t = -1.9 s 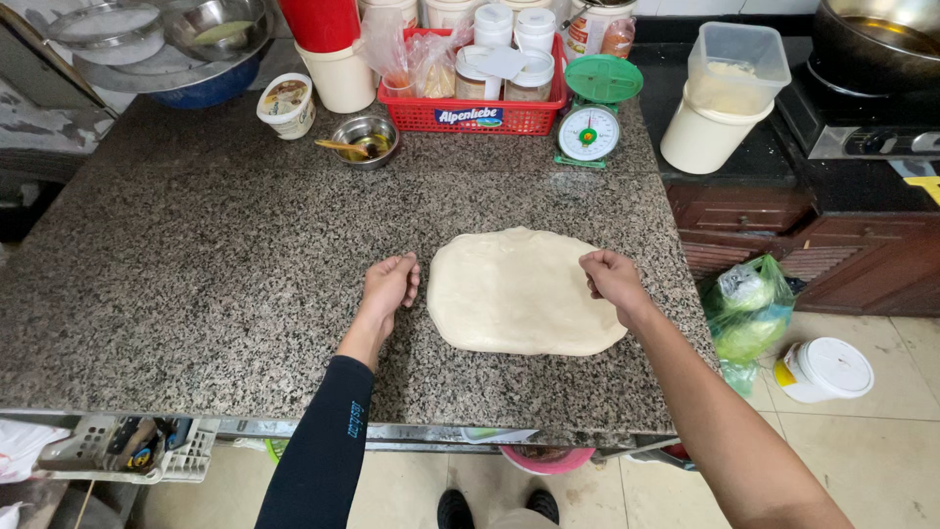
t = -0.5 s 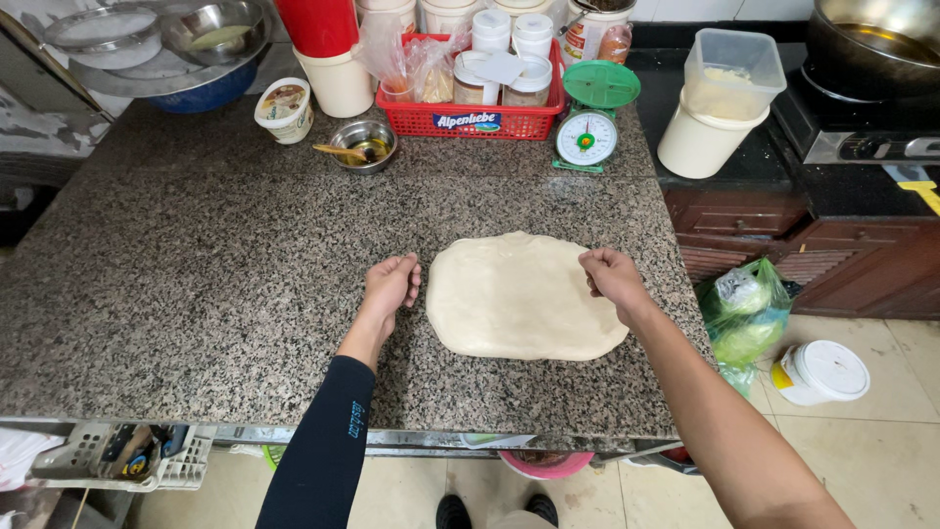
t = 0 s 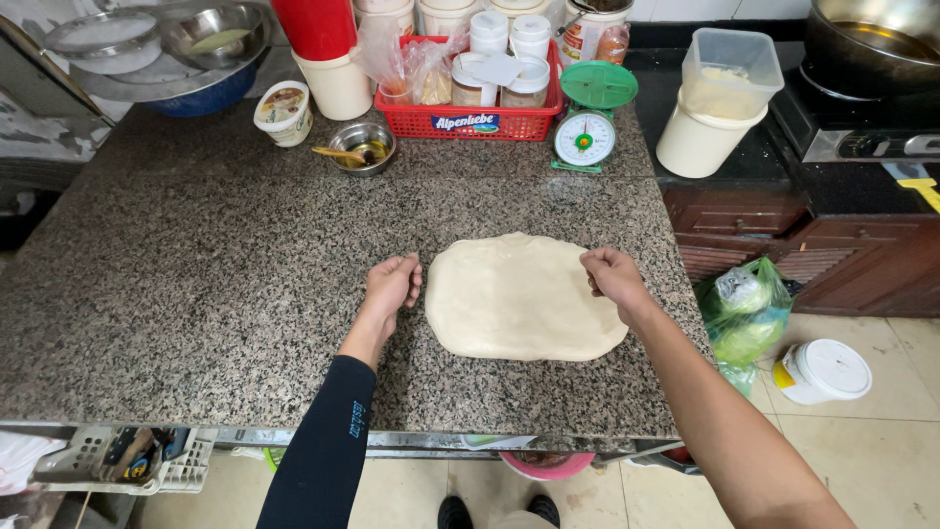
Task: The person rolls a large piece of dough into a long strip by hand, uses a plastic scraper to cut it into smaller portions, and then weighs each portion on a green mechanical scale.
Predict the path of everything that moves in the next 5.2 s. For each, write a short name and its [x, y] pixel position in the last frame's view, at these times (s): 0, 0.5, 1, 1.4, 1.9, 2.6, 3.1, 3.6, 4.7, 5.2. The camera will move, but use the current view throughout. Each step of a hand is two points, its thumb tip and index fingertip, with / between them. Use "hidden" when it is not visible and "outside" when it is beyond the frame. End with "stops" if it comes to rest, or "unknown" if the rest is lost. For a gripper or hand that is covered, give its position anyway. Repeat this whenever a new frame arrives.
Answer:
green mechanical scale: [590, 116] [590, 116] [590, 116] [590, 116] [586, 113] [524, 166] stops
white plastic scraper: [496, 69] [496, 69] [496, 69] [496, 69] [496, 69] [496, 69] [496, 69] [478, 68] [485, 243] [493, 231]
left hand: [414, 255]/[419, 273] [416, 254]/[425, 266] [467, 170]/[476, 173] [549, 107]/[546, 108] [570, 105]/[574, 101] [501, 160]/[500, 150] [468, 136]/[471, 143] [481, 89]/[478, 96] [460, 245]/[462, 240] [469, 233]/[470, 229]
right hand: [582, 257]/[583, 263] [583, 260]/[581, 265] [585, 225]/[585, 228] [606, 186]/[608, 191] [611, 195]/[611, 199] [581, 173]/[578, 180] [569, 148]/[565, 155] [566, 137]/[562, 143] [530, 166]/[524, 161] [536, 163]/[530, 167]

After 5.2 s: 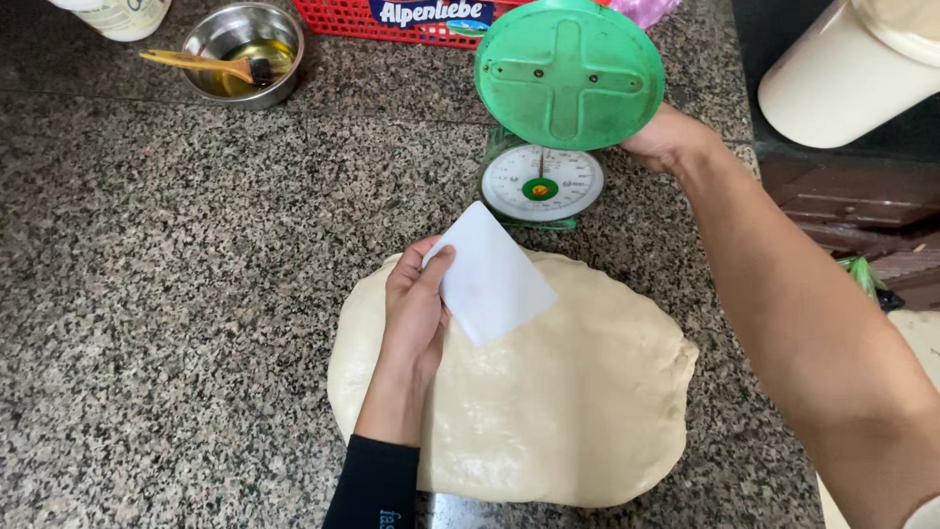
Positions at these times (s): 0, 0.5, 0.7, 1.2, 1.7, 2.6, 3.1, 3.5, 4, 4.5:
green mechanical scale: [555, 129] [558, 127] [561, 126] [561, 128] [562, 130] [546, 150] stops
white plastic scraper: [489, 273] [491, 274] [490, 275] [493, 273] [486, 277] [484, 366] [681, 457] [717, 515] [705, 496] [695, 484]
left hand: [446, 251]/[450, 239] [450, 251]/[453, 243] [450, 252]/[453, 243] [452, 250]/[457, 241] [446, 254]/[449, 244] [470, 345]/[471, 306] [635, 449]/[662, 399] [666, 501]/[704, 476] [659, 488]/[688, 463] [644, 491]/[678, 470]
right hand: [583, 115]/[570, 117] [572, 118]/[558, 105] [573, 113]/[556, 104] [570, 111]/[557, 103] [571, 115]/[559, 101] [686, 325]/[699, 311] [610, 469]/[676, 455] [613, 498]/[676, 484] [634, 507]/[662, 485] [631, 498]/[678, 475]

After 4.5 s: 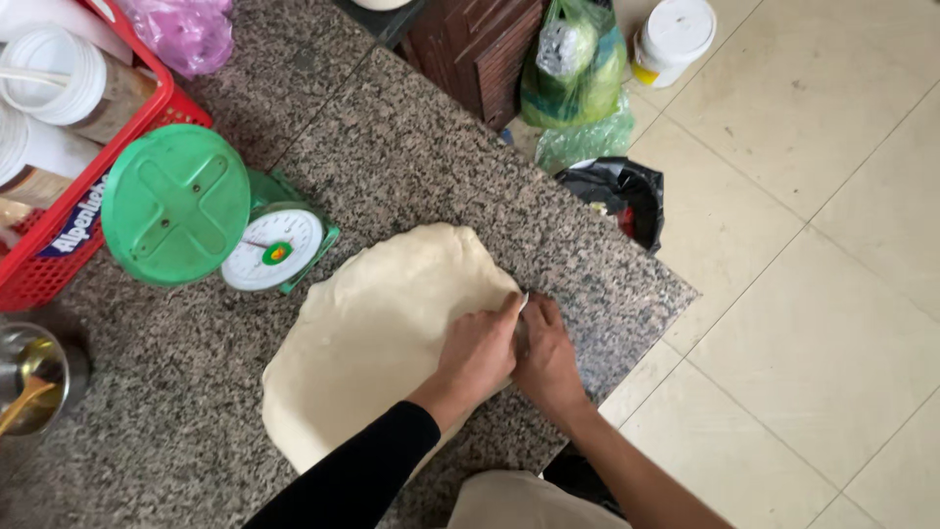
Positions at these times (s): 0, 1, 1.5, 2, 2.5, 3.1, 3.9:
white plastic scraper: [521, 303] [477, 373] [422, 396] [426, 422] [401, 429] [351, 510] outside
long dough strip: hidden [439, 419] [397, 522] [394, 504] outside outside outside
left hand: [511, 331]/[518, 298] [465, 404]/[471, 367] [419, 411]/[425, 378] [409, 453]/[422, 414] [407, 442]/[409, 426] [360, 474]/[370, 446] [451, 481]/[399, 447]
right hand: [514, 339]/[525, 298] [471, 405]/[497, 353] [471, 456]/[477, 398] [419, 452]/[442, 400] [433, 489]/[436, 439] [398, 513]/[384, 453] [492, 447]/[462, 397]

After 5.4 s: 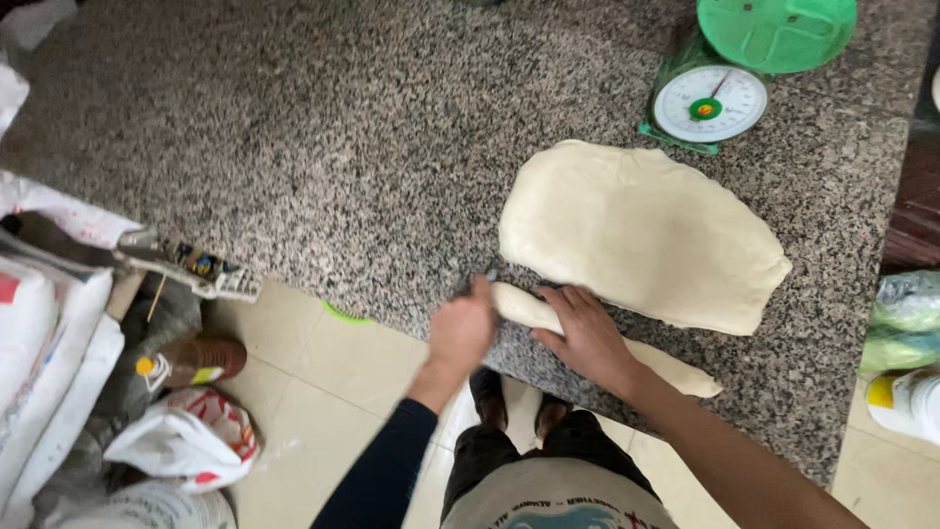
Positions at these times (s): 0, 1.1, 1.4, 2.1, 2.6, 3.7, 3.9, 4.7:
white plastic scraper: [486, 282] [543, 289] [486, 312] [628, 180] [621, 198] [749, 379] [759, 380] [688, 201]
long dough strip: [602, 341] [635, 341] [723, 363] [723, 363] [723, 363] [660, 354] [654, 353] [622, 351]
small dough portion: hidden [502, 300] [522, 300] [830, 35] [823, 54] [799, 45] stops
tiny dough scrap: hidden hidden hidden hidden hidden [736, 393] [741, 394] [886, 42]
left hand: [483, 308]/[477, 288] [526, 319]/[530, 291] [481, 344]/[473, 319] [625, 186]/[607, 147] [622, 198]/[610, 159] [735, 406]/[718, 362] [739, 409]/[731, 371] [680, 201]/[674, 167]
right hand: [534, 339]/[540, 292] [543, 340]/[542, 297] [526, 325]/[512, 281] [816, 65]/outside [827, 71]/outside [730, 407]/[733, 388] [736, 409]/[740, 391] [871, 58]/outside

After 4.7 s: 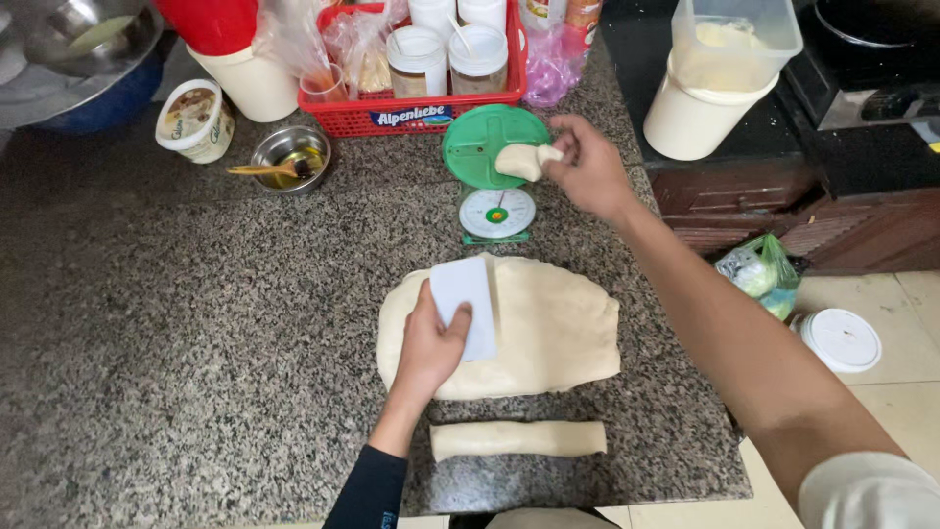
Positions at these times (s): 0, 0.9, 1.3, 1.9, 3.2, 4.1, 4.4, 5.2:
white plastic scraper: [464, 306] [441, 290] [410, 303] [401, 312] [314, 424] [464, 455] [362, 431] [418, 418]
long dough strip: [519, 439] [519, 439] [519, 439] [519, 439] [519, 439] [490, 422] [467, 421] [459, 418]
small dough portion: [517, 162] [517, 162] [517, 162] [510, 153] [308, 284] stops
tiny dough scrap: [549, 153] [533, 147] [536, 123] hidden hidden hidden hidden hidden
left hand: [466, 304]/[453, 281] [444, 286]/[434, 262] [412, 298]/[401, 276] [403, 308]/[395, 288] [317, 422]/[323, 411] [458, 463]/[464, 433] [361, 435]/[342, 412] [419, 444]/[410, 413]
right hand: [547, 164]/[553, 123] [529, 147]/[535, 125] [533, 127]/[540, 118] [491, 157]/[517, 135] [374, 331]/[383, 312] [497, 454]/[493, 406] [462, 447]/[460, 392] [454, 434]/[448, 404]

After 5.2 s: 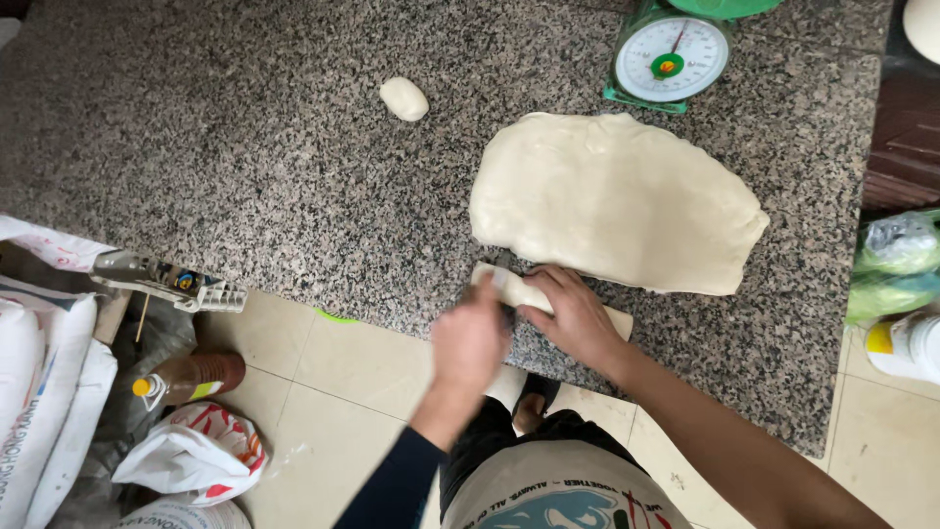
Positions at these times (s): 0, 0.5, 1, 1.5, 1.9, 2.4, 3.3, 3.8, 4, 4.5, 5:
white plastic scraper: [493, 284] [527, 275] [448, 287] [502, 172] [558, 178] [563, 222] [643, 321] [622, 323] [614, 265] [613, 176] [614, 151]
long dough strip: [543, 301] [555, 304] [595, 330] [595, 330] [595, 330] [595, 330] [621, 328] stops
small dough portion: hidden [487, 285] [491, 282] outside outside outside stops
tiny dough scrap: hidden hidden hidden hidden hidden hidden [637, 329] [706, 293] [766, 138] outside outside
left hand: [488, 309]/[486, 277] [520, 309]/[517, 270] [443, 313]/[439, 280] [510, 179]/[497, 135] [567, 182]/[551, 139] [577, 224]/[557, 182] [644, 352]/[632, 320] [626, 329]/[618, 294] [622, 270]/[604, 232] [624, 176]/[604, 136] [624, 148]/[606, 108]
right hand: [524, 311]/[526, 280] [523, 322]/[522, 292] [490, 303]/[478, 263] [715, 26]/outside [727, 18]/outside [814, 30]/outside [639, 347]/[639, 321] [686, 302]/[690, 279] [762, 162]/[795, 104] outside outside

